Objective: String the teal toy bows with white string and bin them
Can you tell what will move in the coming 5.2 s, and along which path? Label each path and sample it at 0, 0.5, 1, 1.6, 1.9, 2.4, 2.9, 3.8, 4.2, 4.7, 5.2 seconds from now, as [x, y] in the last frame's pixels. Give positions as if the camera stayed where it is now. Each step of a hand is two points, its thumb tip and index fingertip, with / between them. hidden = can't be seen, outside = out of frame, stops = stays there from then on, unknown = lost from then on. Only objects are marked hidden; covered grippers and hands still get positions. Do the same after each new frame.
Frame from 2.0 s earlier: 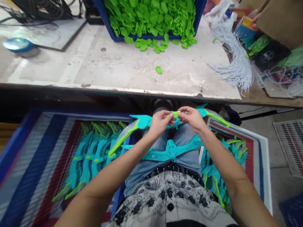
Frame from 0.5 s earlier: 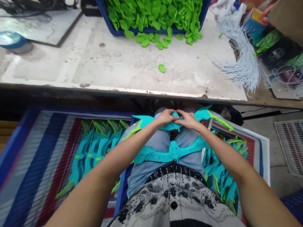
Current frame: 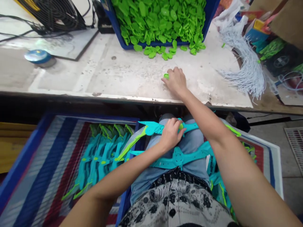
teal toy bow: [178, 158] [176, 157] [180, 145] [179, 145] [179, 145] [178, 154] [175, 152] [179, 155] [179, 155] [177, 150] [177, 151]
green plastic cap: [166, 76] [175, 114] [185, 157] hidden hidden hidden hidden hidden hidden hidden hidden
green plastic cap: hidden hidden hidden hidden hidden hidden [173, 49] [179, 156] [178, 156] [179, 151] [178, 150]
left hand: [184, 130]/[183, 124] [176, 167]/[181, 150] [184, 148]/[177, 148] [186, 151]/[175, 147] [184, 150]/[176, 147] [173, 160]/[186, 151] [176, 162]/[180, 146] [178, 148]/[180, 144] [181, 155]/[180, 147] [179, 147]/[178, 139] [180, 131]/[178, 121]

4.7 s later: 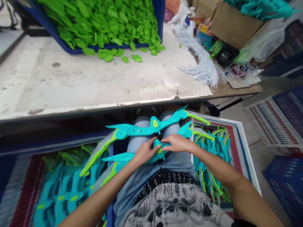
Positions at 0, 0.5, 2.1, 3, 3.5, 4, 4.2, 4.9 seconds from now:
green plastic cap: [160, 150] [159, 149] [153, 150] [158, 149] [156, 151] stops
white string: hidden hidden [210, 111] [192, 152] [172, 162] stops
white string: hidden hidden hidden hidden hidden hidden [218, 88] [215, 98]
left hand: [160, 146]/[158, 139] [157, 131]/[153, 121] [207, 144]/[208, 144] [188, 158]/[182, 163] unknown
right hand: [162, 146]/[162, 142] [212, 90]/[214, 89] [213, 142]/[210, 143] [211, 142]/[216, 133] [221, 108]/[219, 106] [214, 80]/[215, 83] [216, 99]/[217, 99] [207, 119]/[204, 120]

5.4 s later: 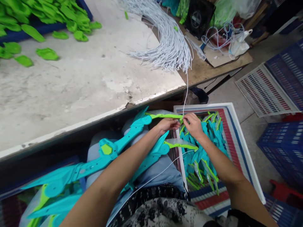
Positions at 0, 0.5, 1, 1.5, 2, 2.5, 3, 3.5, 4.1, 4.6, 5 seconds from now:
teal toy bow: [108, 153] [108, 153] [110, 153] [113, 154] [122, 140] [125, 135] [119, 138] [118, 139] [107, 153] [114, 156] [111, 151]
white string: [187, 88] [187, 88] [188, 104] [118, 159] [97, 202] outside [64, 187] [62, 184] [45, 203] outside [43, 212]
left hand: [178, 121]/[179, 122] [180, 121]/[181, 122] [156, 127]/[157, 130] outside outside/[53, 225] outside outside outside outside outside outside
right hand: [184, 118]/[182, 120] [182, 118]/[181, 120] [182, 122]/[185, 110] [179, 120]/[180, 111] [97, 168]/[89, 164] [104, 152]/[88, 150] [100, 152]/[91, 147] [98, 153]/[90, 148] [81, 161]/[76, 152] outside outside

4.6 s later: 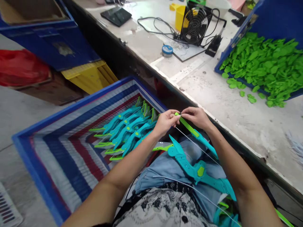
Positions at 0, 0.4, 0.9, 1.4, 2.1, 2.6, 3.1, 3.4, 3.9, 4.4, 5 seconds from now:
teal toy bow: [223, 164] [220, 157] [227, 157] [229, 158] [233, 161] [233, 163] [229, 160] [228, 159] [225, 159] [222, 162] [223, 165]
green plastic cap: hidden [220, 152] [228, 153] [231, 155] [235, 158] [233, 158] [230, 155] [229, 155] [226, 156] [223, 158] [224, 161]
white string: [196, 190] [196, 190] [196, 190] [196, 190] [196, 190] [196, 190] [196, 190] [196, 190] [196, 190] [190, 187] [191, 188]
white string: [208, 155] [205, 151] [237, 165] [257, 177] [261, 185] [261, 196] [251, 191] [246, 195] [235, 200] [211, 184] [201, 180]
left hand: [183, 115]/[179, 113] [180, 116]/[180, 116] [184, 110]/[183, 112] [184, 111]/[181, 112] [184, 111]/[180, 114] [187, 115]/[183, 116] [184, 118]/[184, 116] [183, 117]/[183, 117] [181, 122]/[182, 122] [153, 171]/[155, 165] [161, 178]/[158, 182]
right hand: [181, 114]/[181, 114] [191, 101]/[191, 104] [182, 117]/[180, 119] [184, 112]/[181, 114] [183, 114]/[178, 111] [184, 116]/[180, 116] [185, 116]/[181, 117] [187, 116]/[184, 118] [185, 120]/[183, 122] [182, 129]/[179, 129] [164, 147]/[163, 139]

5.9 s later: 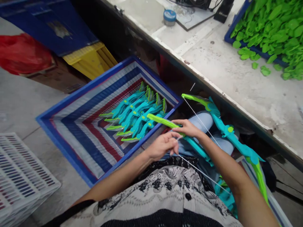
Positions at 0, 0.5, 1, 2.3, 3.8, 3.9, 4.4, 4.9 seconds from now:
teal toy bow: [206, 156] [206, 163] [206, 162] [201, 163] [207, 161] [207, 161] [207, 164] [202, 166]
white string: [204, 174] [183, 162] [184, 162] [181, 157] [238, 180] [240, 184] [220, 173] [195, 169]
left hand: [180, 142]/[179, 141] [164, 109]/[163, 111] [164, 108]/[164, 111] [166, 105]/[165, 103] [178, 98]/[173, 99] [177, 97]/[172, 99] [178, 104]/[175, 104] [170, 112]/[171, 113]
right hand: [171, 129]/[168, 123] [177, 127]/[173, 120] [177, 127]/[173, 121] [168, 104]/[169, 107] [178, 98]/[171, 93] [177, 99]/[171, 94] [179, 99]/[175, 104] [173, 111]/[169, 113]

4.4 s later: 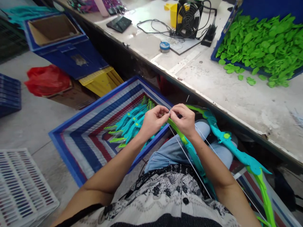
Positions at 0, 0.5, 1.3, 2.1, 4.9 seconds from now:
teal toy bow: [225, 138] [225, 138] [229, 145] [213, 148] [124, 114]
teal toy bow: [201, 170] [198, 174] [207, 173] [206, 155] [126, 117]
green plastic cap: hidden hidden [209, 169] [206, 154] hidden
white string: [193, 167] [180, 166] [192, 171] [215, 131] hidden
white string: [218, 157] [218, 157] [217, 153] [218, 131] hidden
left hand: [171, 114]/[168, 114] [165, 122]/[167, 123] [193, 158]/[200, 157] [203, 139]/[206, 134] [123, 116]/[121, 115]
right hand: [172, 110]/[169, 114] [168, 120]/[165, 123] [216, 140]/[224, 132] [218, 141]/[214, 137] unknown

